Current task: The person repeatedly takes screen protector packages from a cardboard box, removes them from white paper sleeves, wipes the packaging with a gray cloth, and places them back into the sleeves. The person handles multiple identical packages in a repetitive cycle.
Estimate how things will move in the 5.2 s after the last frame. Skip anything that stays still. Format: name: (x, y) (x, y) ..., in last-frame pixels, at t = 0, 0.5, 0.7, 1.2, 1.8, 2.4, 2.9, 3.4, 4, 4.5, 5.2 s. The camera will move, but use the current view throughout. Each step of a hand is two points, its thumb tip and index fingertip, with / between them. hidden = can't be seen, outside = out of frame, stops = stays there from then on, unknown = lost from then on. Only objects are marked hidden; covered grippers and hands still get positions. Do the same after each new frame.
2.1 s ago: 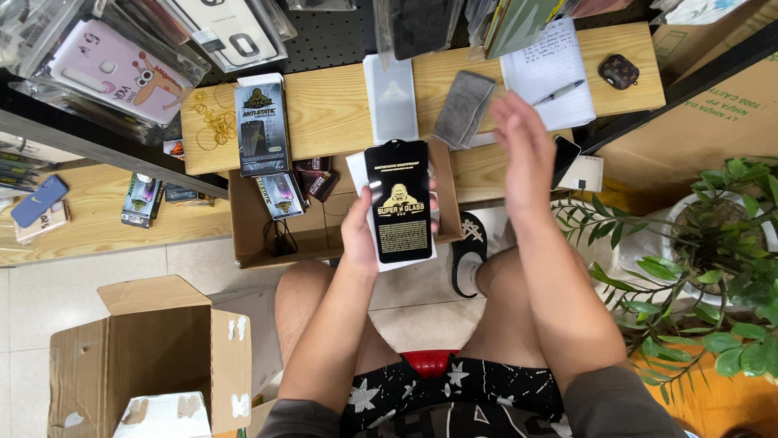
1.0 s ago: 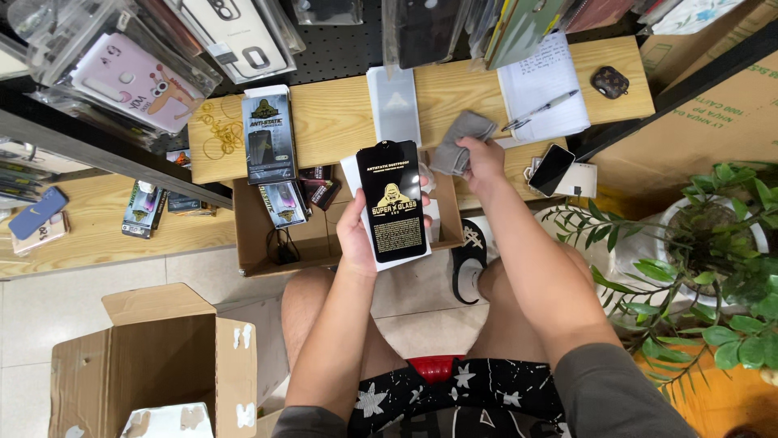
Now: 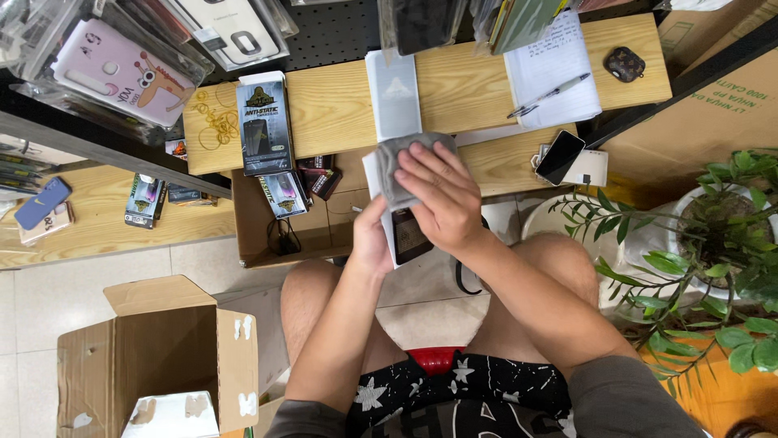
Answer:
gray cleaning cloth: (411, 168) (381, 217) (375, 234) (464, 134) (426, 162) (395, 196) (392, 242) (457, 183) (415, 212) (451, 156) (398, 206)
black screen protector with gold print: (411, 219) (365, 173) (344, 167) (395, 186) (413, 231) (378, 162) (338, 174) (386, 190) (363, 176) (410, 195) (400, 187)
white paper sleeve: (374, 180) (319, 158) (294, 156) (364, 171) (379, 186) (335, 167) (284, 155) (339, 169) (316, 161) (376, 182) (357, 172)
left hand: (391, 183)/(418, 177) (335, 175)/(376, 155) (311, 165)/(352, 139) (370, 174)/(394, 150) (391, 189)/(413, 180) (354, 191)/(376, 179) (303, 171)/(332, 141) (359, 175)/(398, 156) (335, 161)/(368, 136) (389, 183)/(406, 175) (368, 180)/(391, 174)
right hand: (403, 184)/(394, 173) (374, 239)/(361, 233) (364, 257)/(353, 255) (468, 143)/(477, 127) (414, 183)/(403, 169) (387, 235)/(368, 212) (381, 277)/(365, 272) (460, 166)/(467, 149) (404, 202)/(427, 191) (445, 141)/(462, 138) (391, 200)/(398, 191)

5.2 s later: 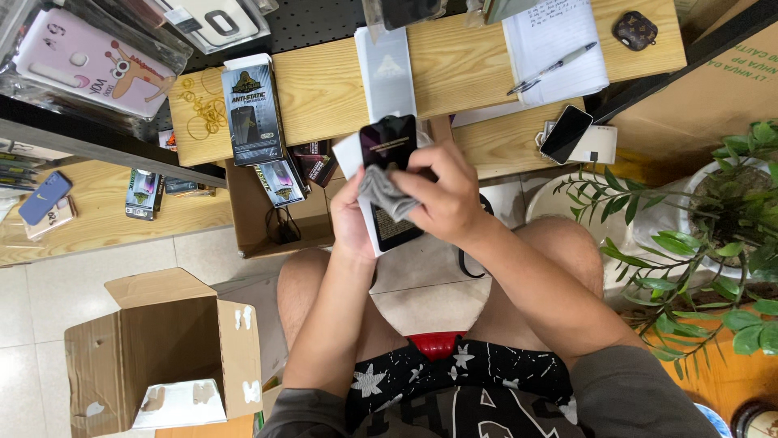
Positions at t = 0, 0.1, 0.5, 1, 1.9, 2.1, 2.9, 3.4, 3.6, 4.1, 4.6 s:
gray cleaning cloth: (389, 195) (380, 211) (382, 257) (448, 134) (376, 208) (377, 233) (475, 98) (459, 71) stops
black screen protector with gold print: (394, 173) (382, 173) (346, 172) (406, 186) (342, 155) (322, 156) (353, 173) (359, 172) (364, 175) (411, 173) (429, 175)
white paper sleeve: (349, 158) (338, 156) (291, 148) (367, 165) (291, 139) (263, 134) (300, 152) (307, 149) (312, 149) (368, 145) (386, 144)
left hand: (360, 167)/(384, 159) (353, 161)/(382, 149) (309, 160)/(353, 135) (379, 162)/(419, 151) (306, 155)/(344, 127) (283, 149)/(312, 116) (315, 159)/(368, 136) (322, 157)/(375, 137) (330, 157)/(382, 138) (384, 143)/(429, 133) (402, 147)/(443, 142)
right hand: (383, 188)/(390, 178) (377, 204)/(379, 196) (388, 248)/(380, 242) (457, 123)/(458, 112) (357, 239)/(343, 235) (368, 262)/(347, 259) (477, 94)/(502, 75) (460, 93)/(476, 85) (460, 97)/(463, 86) (469, 92)/(468, 131) (467, 132)/(443, 104)

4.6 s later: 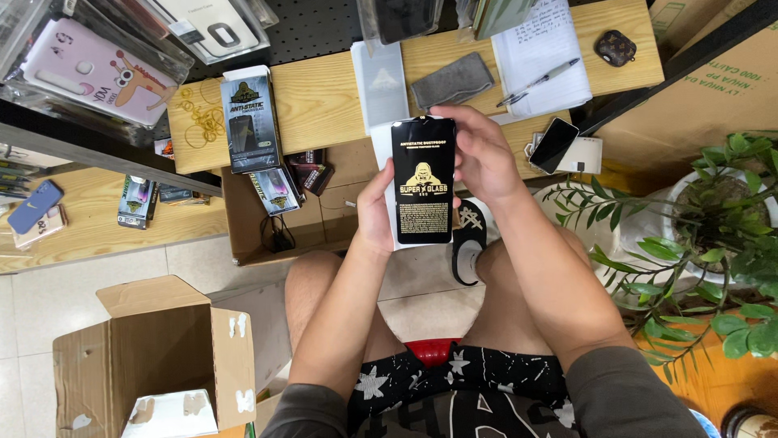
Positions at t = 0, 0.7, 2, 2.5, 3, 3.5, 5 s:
black screen protector with gold print: (423, 180) (430, 203) (529, 135) (514, 148) (502, 138) (490, 137) hidden
white paper sleeve: (382, 151) (396, 198) (416, 211) (430, 235) (447, 245) (460, 240) (405, 201)
left hand: (397, 153)/(437, 149) (410, 168)/(451, 164) (417, 196)/(411, 205) (444, 225)/(434, 226) (457, 222)/(462, 214) (422, 191)/(466, 193) (400, 175)/(406, 170)
right hand: (460, 139)/(436, 113) (471, 165)/(392, 158) (618, 81)/(513, 61) (592, 90)/(495, 73) (580, 83)/(495, 62) (559, 75)/(482, 65) (428, 139)/(420, 131)

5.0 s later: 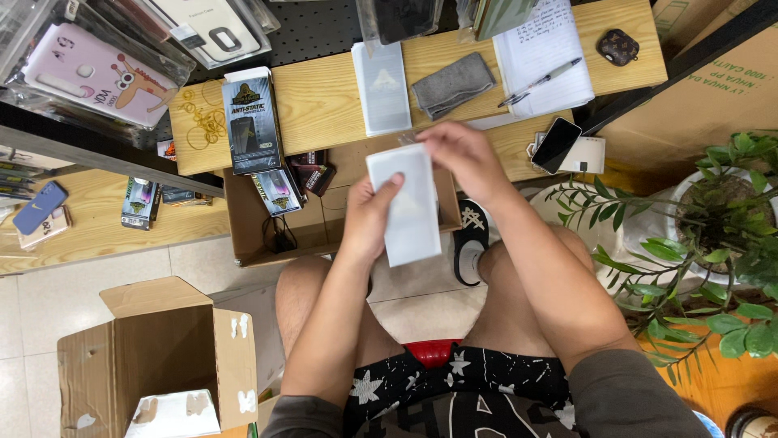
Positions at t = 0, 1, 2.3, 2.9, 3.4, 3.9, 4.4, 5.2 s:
white paper sleeve: (405, 204) (397, 154) (391, 140) (397, 150) (390, 146) (391, 140) (405, 101) (381, 91)
left hand: (399, 178)/(405, 173) (391, 160)/(350, 153) (326, 150)/(342, 134) (391, 160)/(357, 155) (356, 155)/(343, 143) (347, 153)/(339, 143) (339, 149)/(328, 139) (369, 153)/(361, 138)
right hand: (427, 143)/(419, 134) (398, 163)/(446, 138) (422, 149)/(429, 121) (399, 158)/(447, 135) (422, 145)/(430, 132) (433, 133)/(431, 131) (445, 119)/(438, 109) (387, 135)/(380, 112)

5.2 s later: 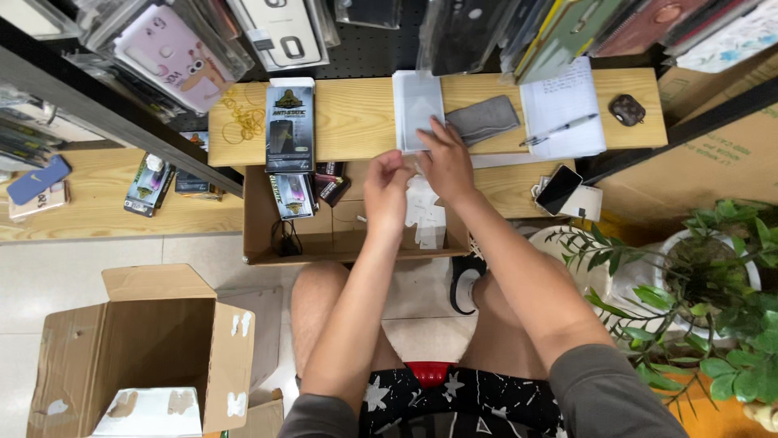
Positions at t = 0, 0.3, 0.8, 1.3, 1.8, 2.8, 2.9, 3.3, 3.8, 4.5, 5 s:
stack of white-sleeved screen protectors: (417, 111) (417, 111) (413, 131) (400, 119) (421, 117) (407, 134) (411, 140) (433, 152) (437, 144) (439, 141) (443, 137)
left hand: (407, 166)/(400, 152) (404, 138)/(380, 127) (414, 148)/(388, 144) (414, 139)/(387, 116) (424, 128)/(400, 99) (409, 133)/(400, 122) (420, 132)/(425, 125) (443, 169)/(429, 136) (437, 166)/(418, 128) (414, 158)/(407, 127) (415, 152)/(406, 124)
right hand: (420, 153)/(417, 131) (417, 148)/(426, 121) (426, 149)/(441, 140) (421, 148)/(428, 127) (427, 136)/(435, 123) (457, 142)/(465, 135) (451, 126)/(454, 123) (443, 159)/(449, 145) (470, 137)/(471, 134) (478, 129)/(476, 129) (483, 125)/(483, 123)

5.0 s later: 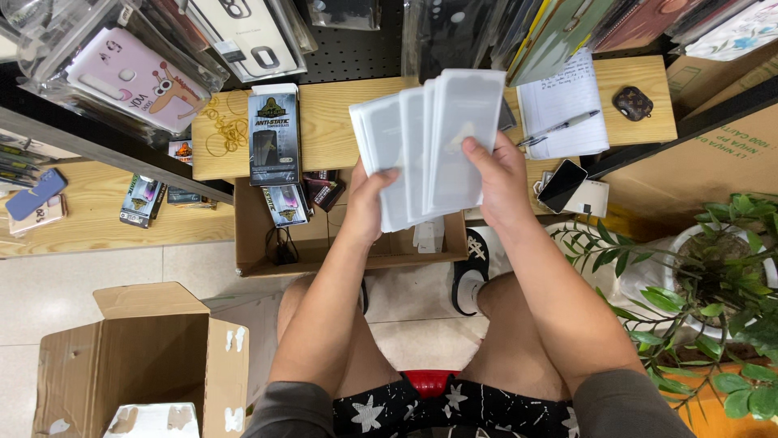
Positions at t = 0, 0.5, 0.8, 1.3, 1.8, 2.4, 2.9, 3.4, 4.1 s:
stack of white-sleeved screen protectors: (425, 150) (420, 152) (430, 145) (429, 146) (428, 146) (430, 143) (438, 138) (414, 120) (399, 115)
left hand: (395, 167)/(388, 135) (413, 168)/(400, 138) (387, 162)/(386, 137) (386, 160)/(390, 140) (379, 157)/(389, 146) (392, 150)/(395, 142) (400, 151)/(393, 131) (409, 146)/(402, 113) (403, 143)/(373, 92)
right hand: (466, 136)/(467, 133) (454, 142)/(456, 137) (474, 133)/(477, 127) (474, 135)/(476, 128) (471, 137)/(476, 129) (474, 134)/(481, 123) (469, 135)/(477, 123) (415, 139)/(426, 114) (406, 131)/(421, 104)

